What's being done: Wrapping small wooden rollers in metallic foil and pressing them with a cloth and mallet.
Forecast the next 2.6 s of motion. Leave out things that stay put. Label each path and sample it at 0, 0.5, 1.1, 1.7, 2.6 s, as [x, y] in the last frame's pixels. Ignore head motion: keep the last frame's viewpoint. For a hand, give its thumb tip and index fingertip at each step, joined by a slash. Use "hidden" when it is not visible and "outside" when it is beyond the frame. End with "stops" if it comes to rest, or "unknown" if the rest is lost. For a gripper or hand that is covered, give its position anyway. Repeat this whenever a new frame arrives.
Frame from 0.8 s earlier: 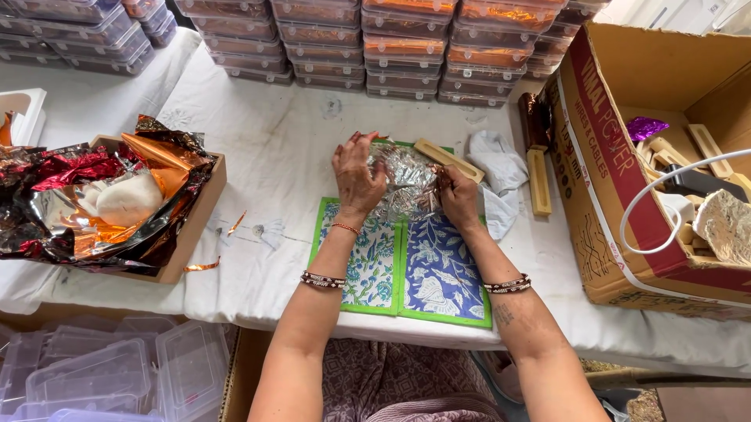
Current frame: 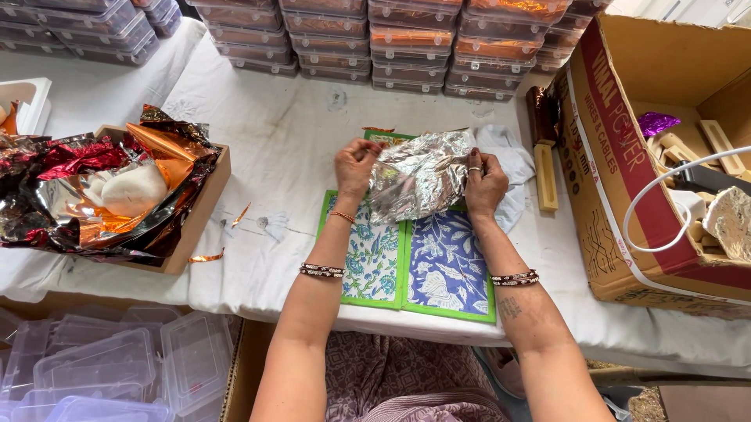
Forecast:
crinkled silver foil sheet: [420, 175] [377, 143] [374, 144] [408, 155] [424, 163]
left hand: [380, 146]/[378, 147] [342, 140]/[335, 136] [401, 179]/[394, 163] [414, 191]/[414, 185] [401, 187]/[397, 177]
right hand: [473, 152]/[473, 157] [447, 170]/[460, 148] [439, 177]/[454, 155] [452, 165]/[464, 149] [446, 175]/[459, 164]

